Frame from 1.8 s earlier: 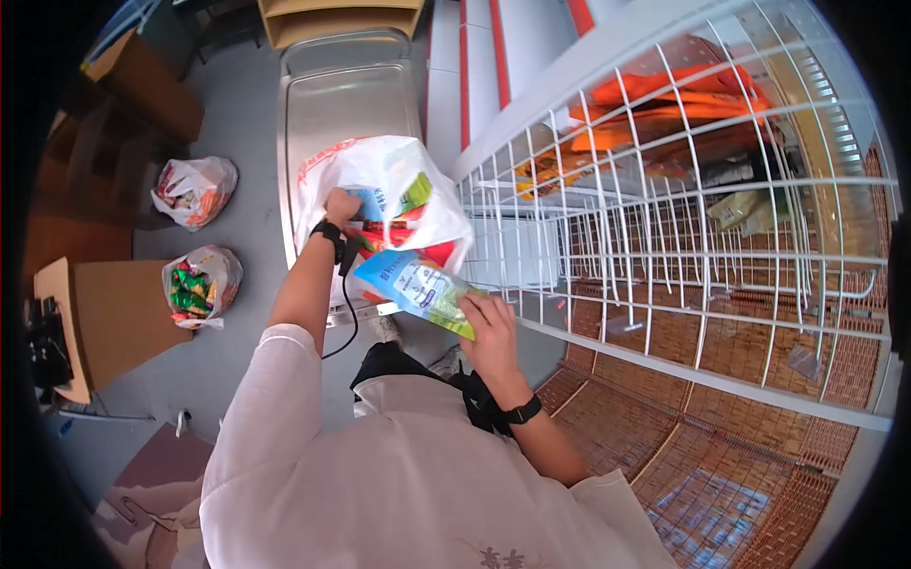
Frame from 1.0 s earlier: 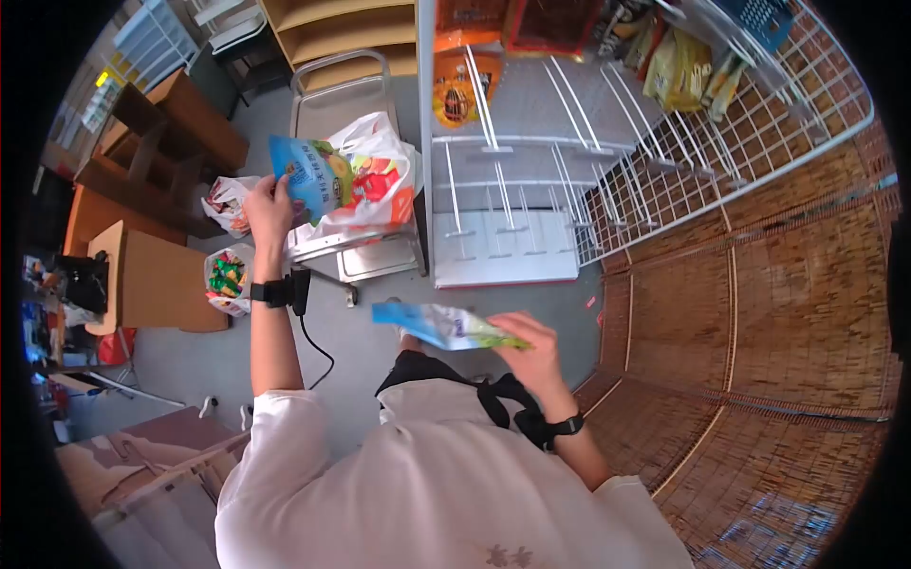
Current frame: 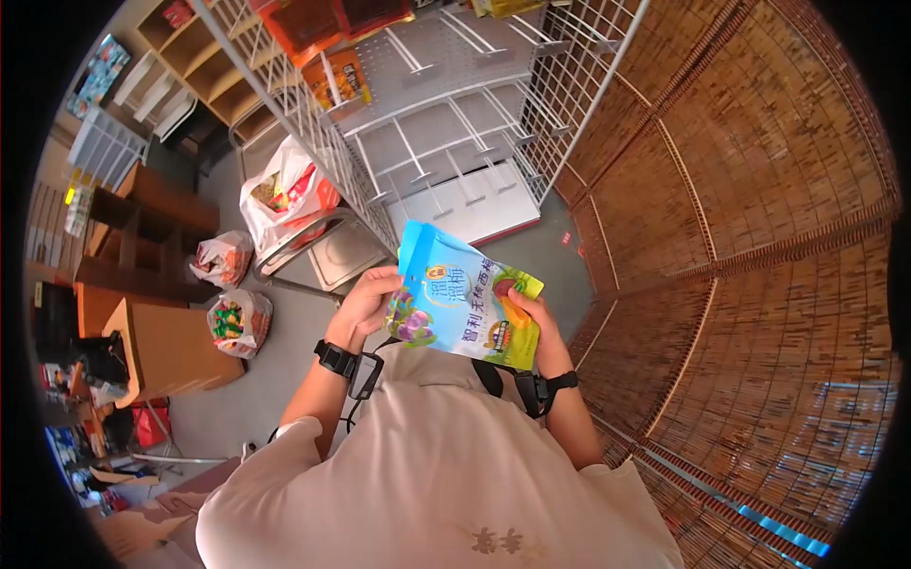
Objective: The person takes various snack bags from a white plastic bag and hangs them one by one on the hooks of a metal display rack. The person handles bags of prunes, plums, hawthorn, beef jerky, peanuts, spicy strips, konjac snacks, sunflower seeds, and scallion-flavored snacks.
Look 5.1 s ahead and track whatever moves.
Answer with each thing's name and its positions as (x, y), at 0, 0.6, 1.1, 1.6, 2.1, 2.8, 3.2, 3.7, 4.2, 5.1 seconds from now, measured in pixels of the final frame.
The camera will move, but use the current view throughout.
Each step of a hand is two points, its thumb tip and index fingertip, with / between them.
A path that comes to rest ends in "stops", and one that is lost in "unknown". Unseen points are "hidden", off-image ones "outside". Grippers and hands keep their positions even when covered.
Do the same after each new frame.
blue prune bag: (467, 300) (371, 275) (308, 222) (342, 232) (482, 238) (509, 162) (513, 135) (454, 138) (428, 116) (425, 108)
green plum bags: (341, 243) (311, 277) (262, 200) (286, 198) (277, 195) stops
left hand: (404, 277)/(416, 274) (301, 275)/(314, 261) (234, 206)/(238, 200) (262, 201)/(252, 198) (429, 212)/(432, 214) (494, 123)/(497, 121) (492, 113)/(496, 117) (424, 118)/(428, 123) (408, 97)/(412, 102) (404, 88)/(408, 93)
right hand: (512, 294)/(500, 287) (418, 253)/(408, 255) (336, 201)/(336, 205) (374, 216)/(375, 216) (521, 265)/(524, 257) (535, 138)/(535, 134) (528, 114)/(524, 117) (453, 111)/(454, 116) (442, 94)/(438, 96) (435, 83)/(435, 89)

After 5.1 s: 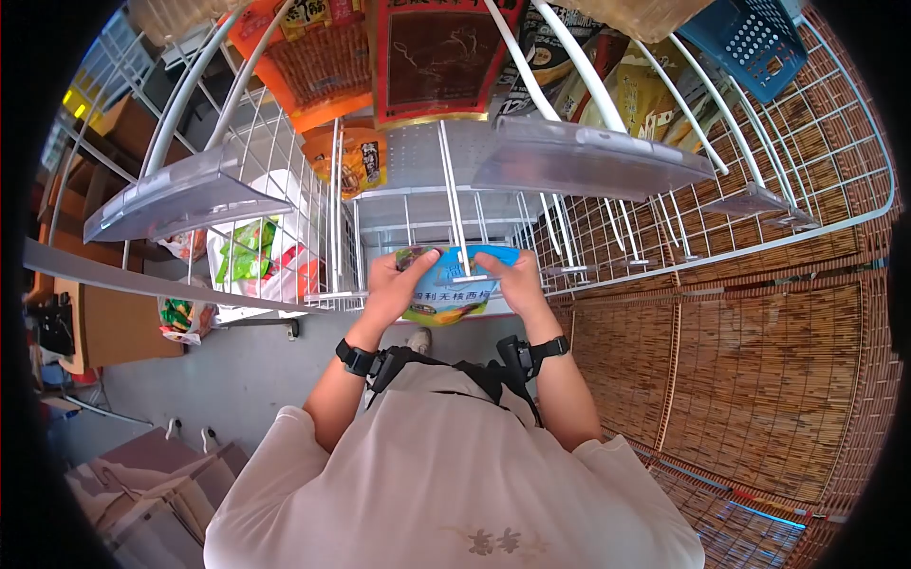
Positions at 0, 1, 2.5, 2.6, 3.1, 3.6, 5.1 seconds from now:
blue prune bag: (451, 284) (440, 148) (435, 153) stops
green plum bags: (246, 250) (246, 250) (249, 241) (232, 252) (340, 475) (430, 458) (455, 290)
left hand: (435, 256)/(437, 255) (425, 144)/(387, 147) (239, 244)/(238, 246) (223, 261)/(219, 255) (314, 439)/(318, 420) (422, 417)/(430, 419) (425, 266)/(435, 261)
right hand: (477, 257)/(473, 258) (528, 435)/(529, 428) (337, 396)/(342, 390) (345, 403)/(349, 395) (372, 491)/(379, 459) (452, 447)/(451, 435) (471, 260)/(467, 254)

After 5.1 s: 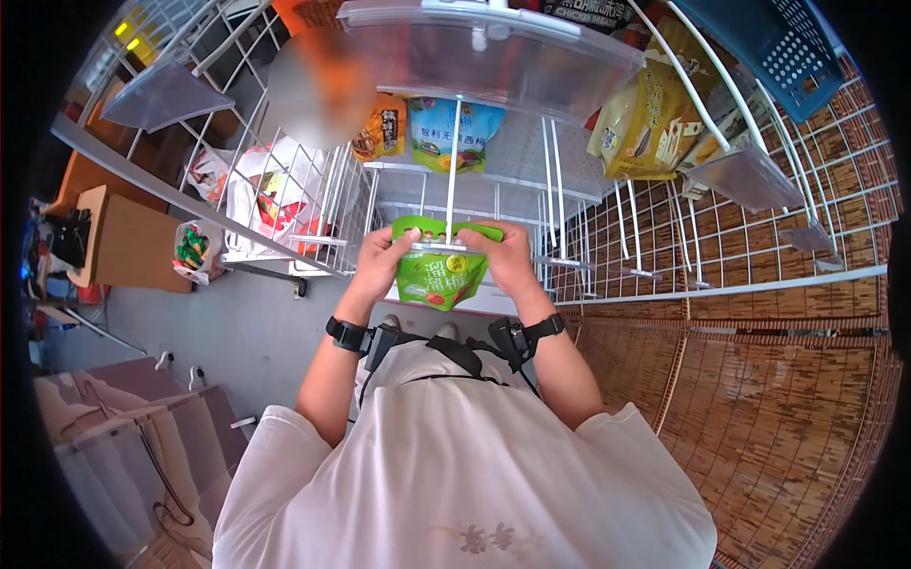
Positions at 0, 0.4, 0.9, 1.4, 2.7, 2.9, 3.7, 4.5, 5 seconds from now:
green plum bags: (441, 265) (444, 186) (447, 143) stops
pale green hawthorn bag: (255, 177) (255, 177) (255, 177) (298, 180) (306, 522) (340, 530) (391, 401) (437, 276) (445, 248)
left hand: (414, 233)/(427, 231) (385, 225)/(382, 212) (243, 266)/(254, 265) (290, 186)/(284, 179) (293, 501)/(298, 493) (322, 505)/(321, 470) (390, 372)/(397, 368) (418, 255)/(425, 256) (414, 218)/(422, 222)
right hand: (462, 236)/(459, 230) (469, 160)/(469, 158) (479, 131)/(493, 125) (462, 328)/(465, 324) (316, 504)/(326, 495) (361, 522)/(367, 514) (431, 394)/(429, 388) (465, 262)/(466, 262) (463, 220)/(464, 223)

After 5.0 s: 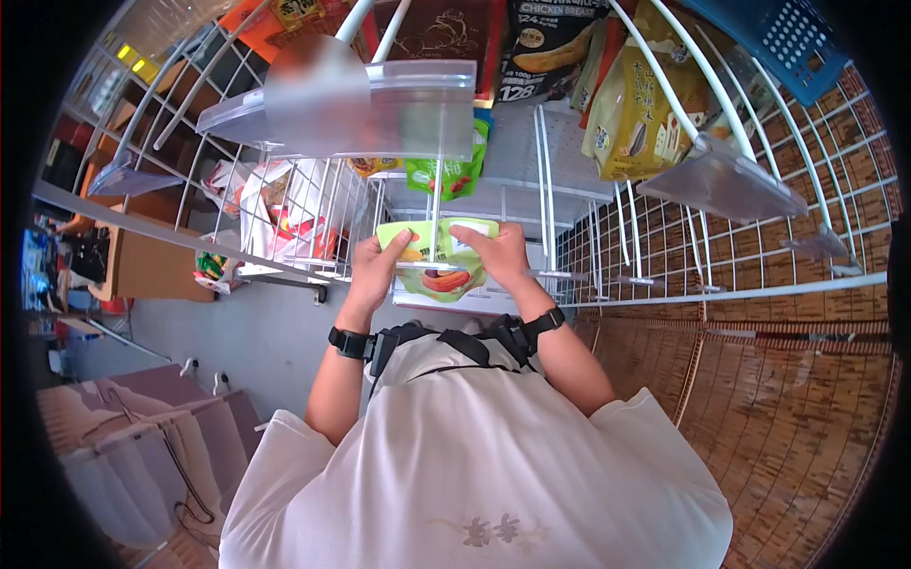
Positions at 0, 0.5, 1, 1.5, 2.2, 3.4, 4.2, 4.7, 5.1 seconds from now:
pale green hawthorn bag: (440, 260) (442, 176) stops
white beef jerky bag: hidden hidden hidden hidden (315, 201) hidden (429, 495) (472, 491) (503, 376)
left hand: (406, 233)/(416, 235) (316, 309)/(326, 305) (279, 221)/(278, 211) (296, 216)/(301, 201) (295, 224)/(303, 221) (211, 208)/(217, 198) (405, 523)/(423, 534) (467, 474)/(475, 464) (493, 350)/(497, 344)
right hand: (454, 233)/(456, 235) (477, 140)/(475, 143) (481, 204)/(499, 195) (405, 343)/(408, 340) (379, 360)/(383, 358) (375, 379)/(378, 371) (431, 520)/(437, 511) (491, 509)/(507, 491) (537, 368)/(540, 356)

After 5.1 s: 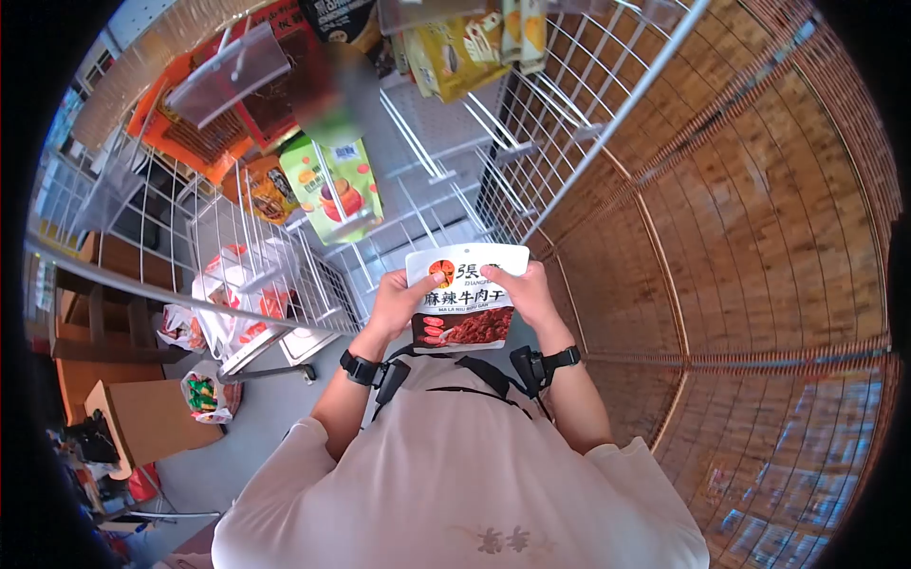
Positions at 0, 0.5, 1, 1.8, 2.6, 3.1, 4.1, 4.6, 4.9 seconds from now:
white beef jerky bag: (463, 297) (436, 204) (445, 201) (391, 123) hidden hidden hidden hidden hidden
clear peanut bag: (221, 285) (221, 285) (221, 285) (221, 285) (221, 285) (228, 277) (199, 276) (187, 331) (168, 358)
left hand: (438, 277)/(441, 274) (407, 202)/(414, 204) (405, 210)/(409, 207) (377, 314)/(370, 312) (255, 520)/(260, 516) (196, 449)/(201, 448) (169, 356)/(174, 352) (190, 343)/(185, 326) (168, 366)/(169, 359)
right hand: (485, 271)/(484, 263) (452, 189)/(449, 185) (449, 186)/(446, 187) (395, 110)/(406, 100) (263, 368)/(263, 371) (223, 263)/(218, 254) (204, 274)/(204, 269) (193, 303)/(196, 303) (225, 281)/(222, 269)

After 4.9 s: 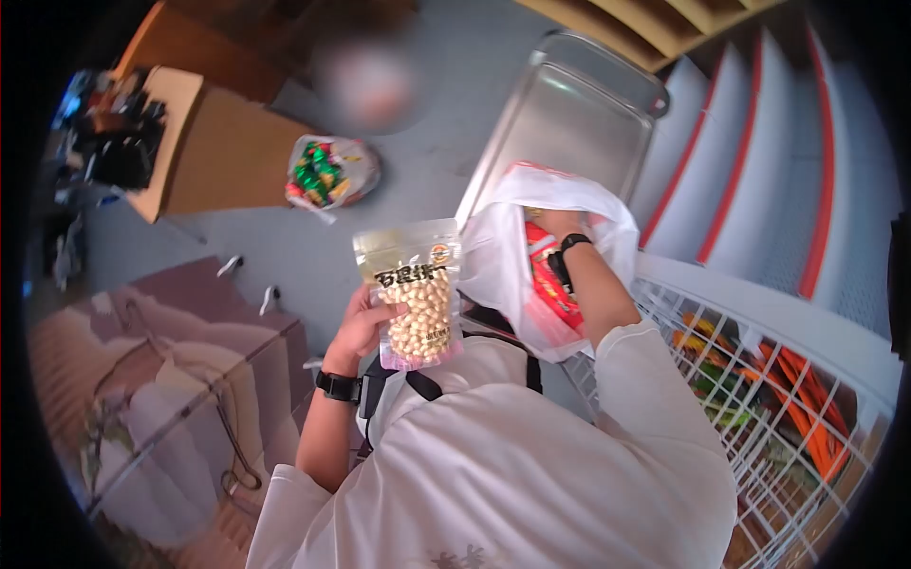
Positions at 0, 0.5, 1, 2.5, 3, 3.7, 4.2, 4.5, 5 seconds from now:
clear peanut bag: (411, 294) (384, 349) (386, 396) outside (681, 531) (687, 524) (692, 522) (704, 509) (712, 512)
second clear peanut bag: hidden (548, 220) (564, 325) (653, 538) hidden hidden hidden hidden hidden
left hand: (402, 308)/(401, 279) (358, 343)/(366, 324) (370, 375)/(379, 356) (650, 536)/(653, 530) (687, 494)/(687, 488) (691, 488)/(689, 483) (698, 487)/(698, 480) (704, 478)/(704, 471) (714, 477)/(712, 471)
right hand: (530, 205)/(538, 183) (554, 213)/(560, 189) (573, 358)/(586, 346) (630, 552)/(656, 552) (693, 501)/(694, 494) (699, 492)/(699, 486) (704, 488)/(704, 481) (711, 480)/(712, 473) (719, 480)/(719, 476)

